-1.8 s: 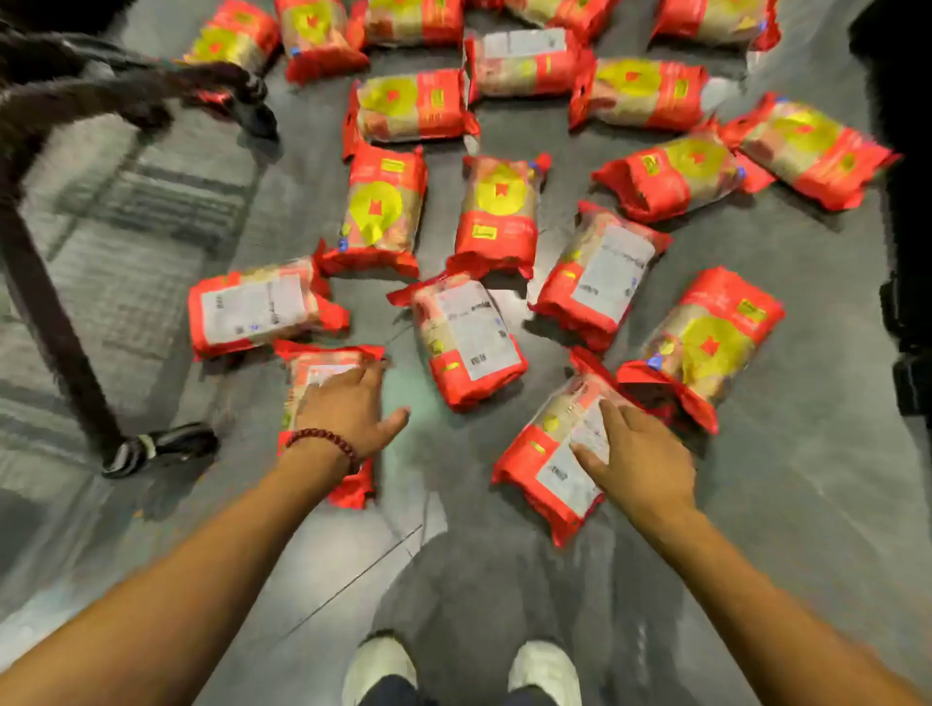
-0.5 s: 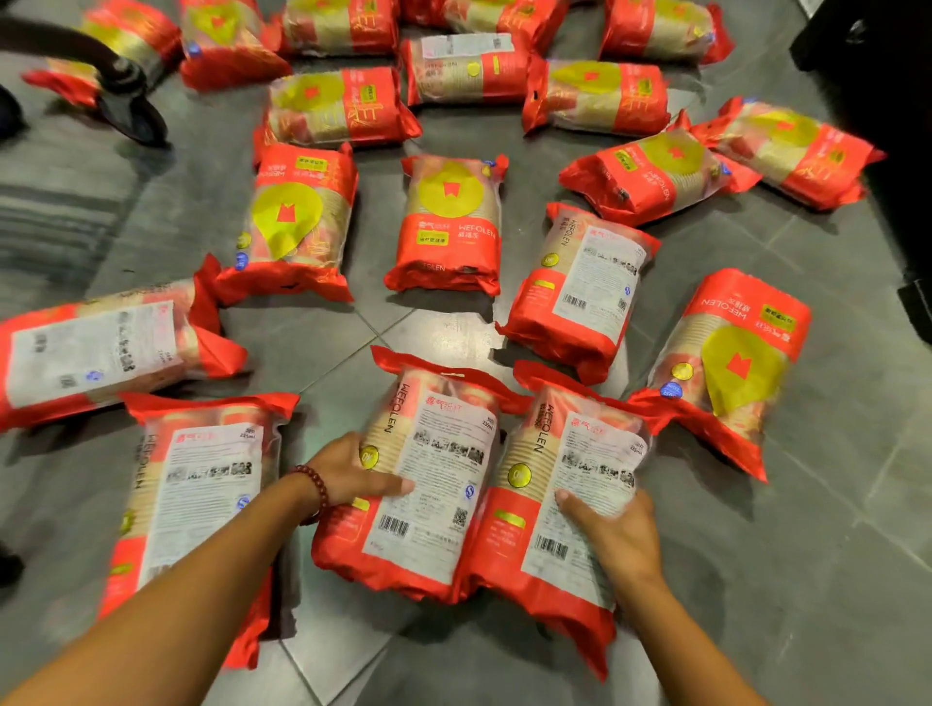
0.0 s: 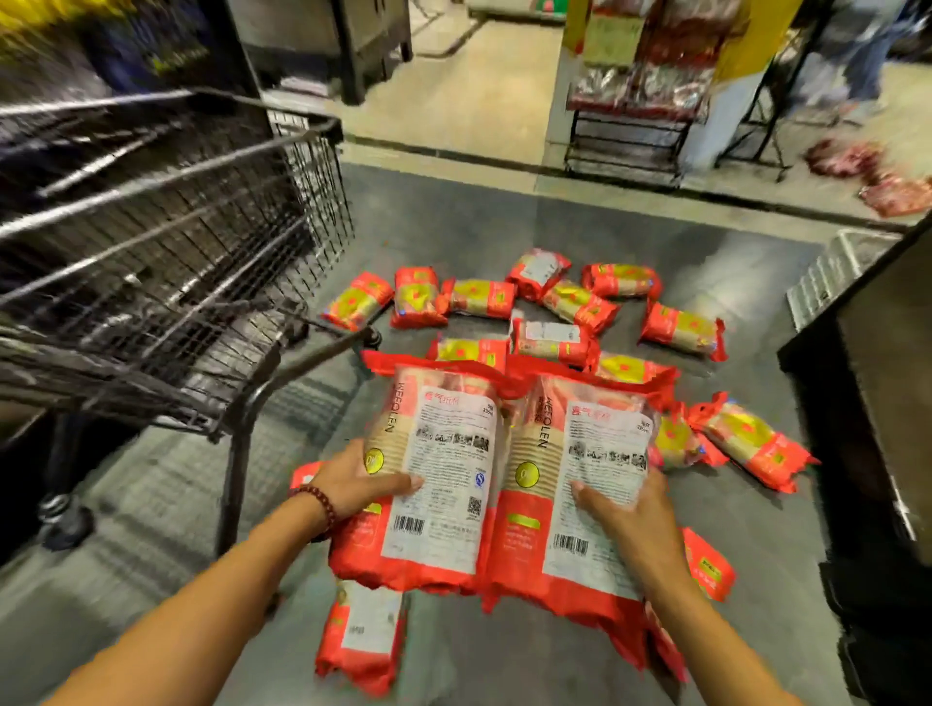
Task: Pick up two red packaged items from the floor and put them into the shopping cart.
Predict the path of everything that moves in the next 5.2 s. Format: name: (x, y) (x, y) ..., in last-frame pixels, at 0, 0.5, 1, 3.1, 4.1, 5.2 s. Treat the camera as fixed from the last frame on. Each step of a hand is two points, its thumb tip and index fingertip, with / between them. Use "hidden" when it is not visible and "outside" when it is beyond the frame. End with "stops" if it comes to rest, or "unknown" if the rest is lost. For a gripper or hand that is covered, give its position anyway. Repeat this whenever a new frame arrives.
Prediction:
red pack of paper cups: (430, 477) (76, 14) outside (202, 382) (216, 356) (216, 356)
red pack of paper cups: (580, 495) outside outside (221, 269) (262, 282) (262, 282)
left hand: (418, 491)/(410, 466) outside outside (95, 241)/(76, 255) outside (623, 475)/(608, 448)
right hand: (568, 485)/(599, 463) outside outside (211, 228)/(217, 236) outside (731, 568)/(759, 566)

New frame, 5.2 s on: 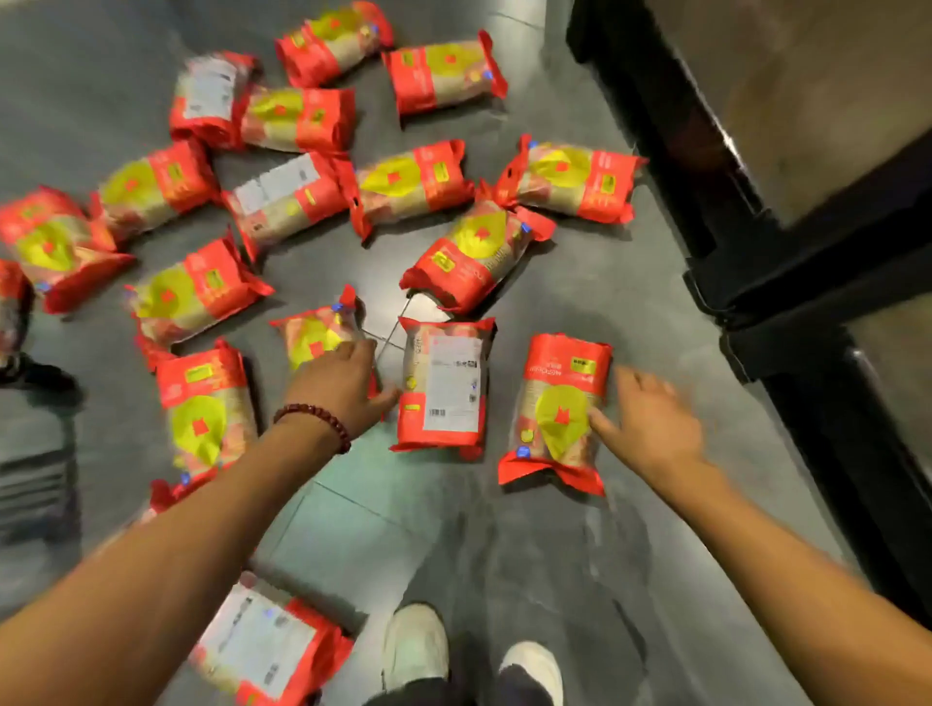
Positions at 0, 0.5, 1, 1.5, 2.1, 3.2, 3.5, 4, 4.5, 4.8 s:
red pack of paper cups: (444, 386) (444, 390) (446, 380) outside hidden hidden outside outside outside outside
red pack of paper cups: (561, 410) (554, 408) (542, 394) (247, 95) hidden outside outside outside outside outside
left hand: (398, 384)/(367, 348) (444, 386)/(425, 387) (452, 374)/(433, 372) outside unknown
right hand: (587, 410)/(618, 378) (548, 405)/(590, 391) (535, 383)/(581, 356) outside unknown

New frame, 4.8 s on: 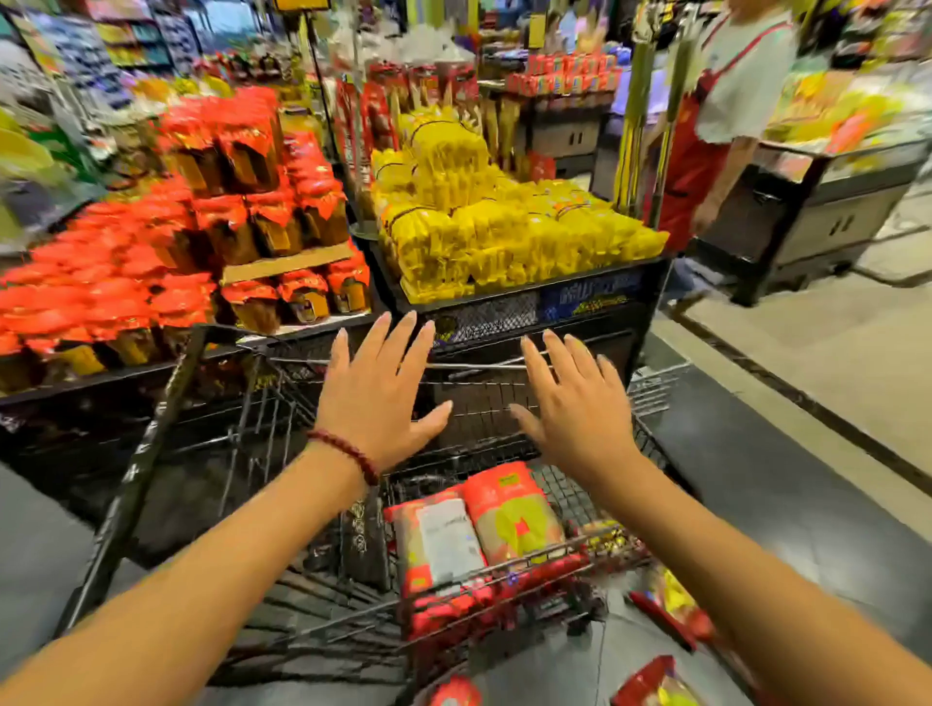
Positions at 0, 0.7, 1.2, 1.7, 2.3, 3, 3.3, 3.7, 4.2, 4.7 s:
red pack of paper cups: outside outside outside outside outside outside outside outside (517, 667) (420, 445)
red pack of paper cups: (655, 687) (655, 687) (655, 687) (655, 687) outside outside outside outside (793, 675) (556, 414)
left hand: (447, 403)/(420, 330) outside outside outside outside outside outside outside (547, 609)/(483, 578) (424, 411)/(405, 424)
right hand: (516, 421)/(535, 353) outside outside outside outside outside outside outside outside/(911, 683) (555, 408)/(591, 400)

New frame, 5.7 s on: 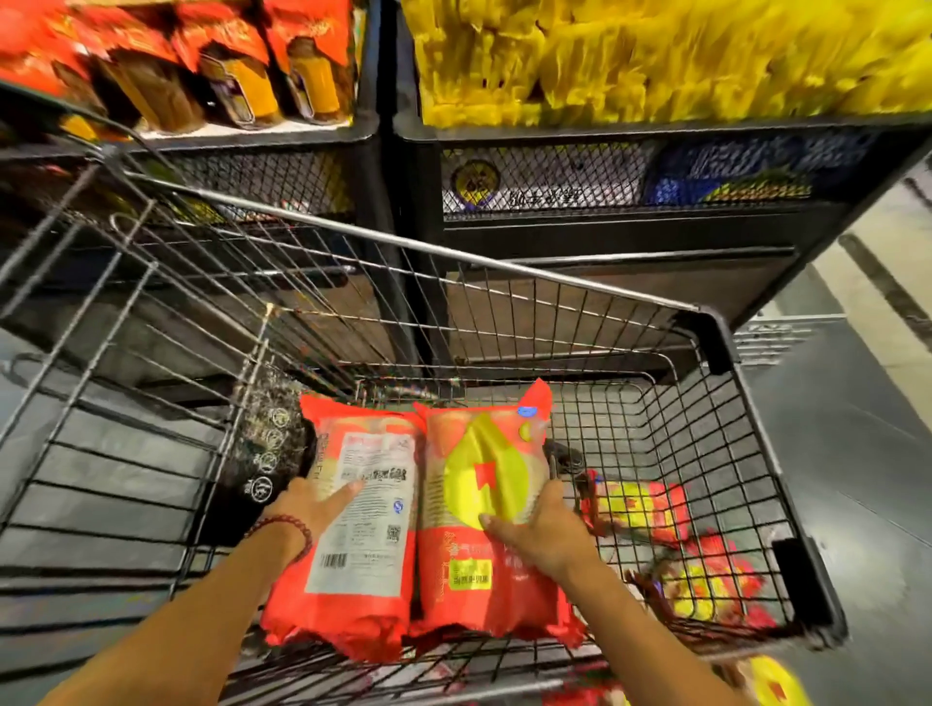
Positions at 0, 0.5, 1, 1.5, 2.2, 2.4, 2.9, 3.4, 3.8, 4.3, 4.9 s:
red pack of paper cups: (488, 517) (487, 546) (487, 546) (487, 546) (487, 546) (487, 546) (487, 546) (487, 546) (487, 546) (487, 546) hidden
red pack of paper cups: (406, 662) (406, 662) (406, 662) (406, 662) (406, 669) (408, 658) (430, 696) outside outside outside (302, 503)
red pack of paper cups: outside outside outside outside outside outside outside outside hidden outside (470, 504)
left hand: (373, 476)/(306, 495) (391, 388)/(356, 231) unknown
right hand: (481, 520)/(538, 501) (565, 444)/(642, 319) unknown

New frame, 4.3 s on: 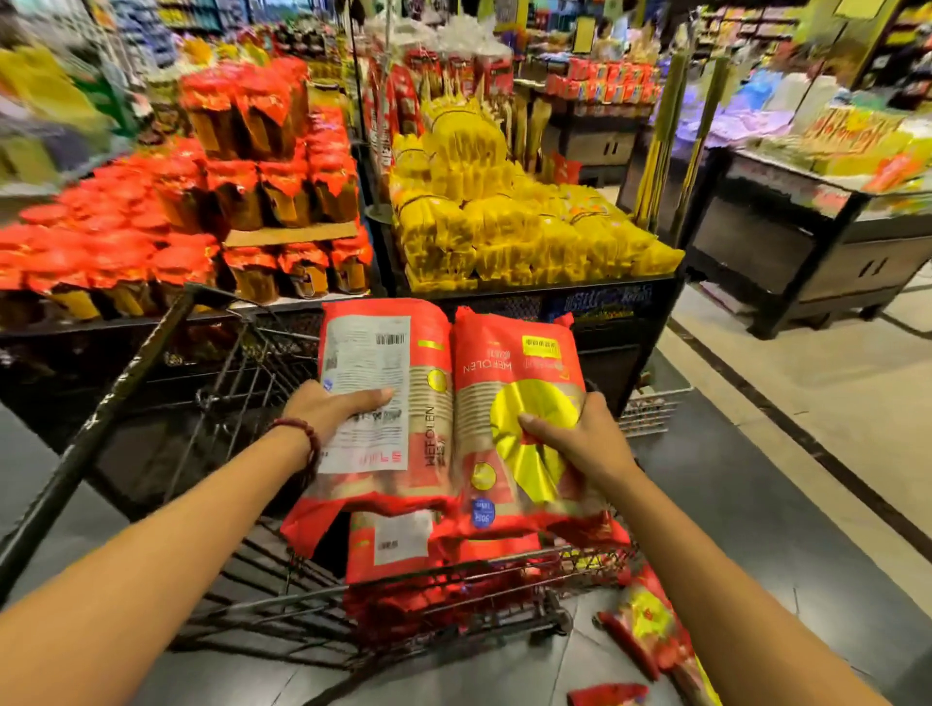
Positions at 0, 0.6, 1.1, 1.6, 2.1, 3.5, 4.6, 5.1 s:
red pack of paper cups: (382, 415) (370, 563) (368, 590) (380, 590) (388, 515) stops
red pack of paper cups: (524, 425) (477, 471) (475, 483) (479, 483) (488, 435) stops
left hand: (392, 395)/(380, 390) (398, 479)/(364, 498) (384, 503)/(355, 515) (382, 501)/(349, 479) (544, 317)/(536, 242) outside outside outside
right hand: (523, 418)/(562, 404) (472, 470)/(505, 462) (468, 485)/(503, 477) (484, 481)/(514, 458) (580, 345)/(611, 297) outside outside outside

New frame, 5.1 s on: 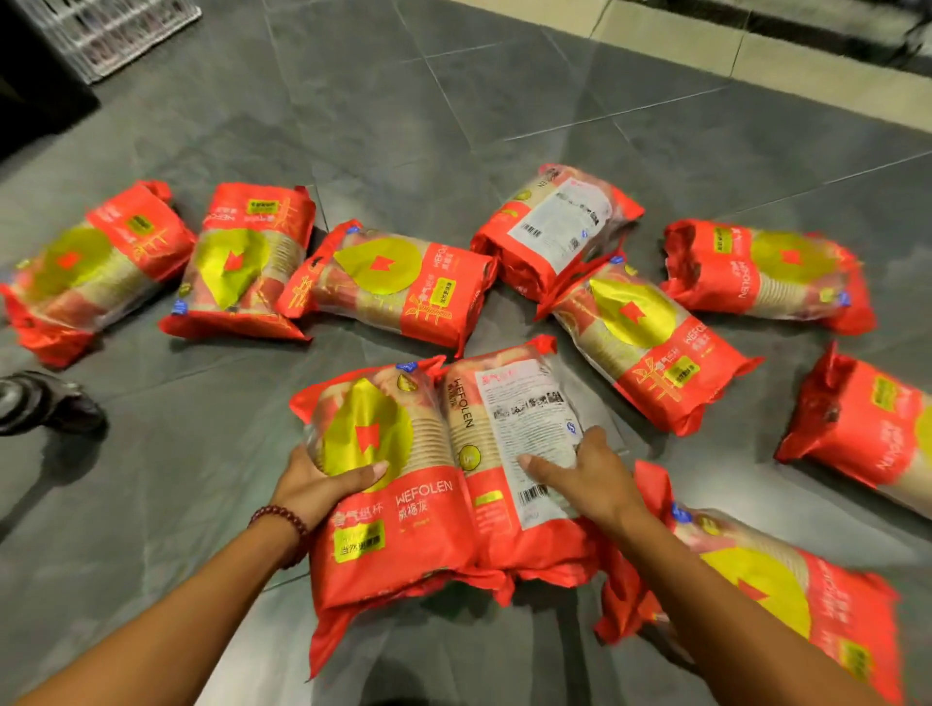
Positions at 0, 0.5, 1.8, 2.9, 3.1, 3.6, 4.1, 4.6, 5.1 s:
red pack of paper cups: (386, 492) outside hidden hidden hidden hidden hidden hidden hidden

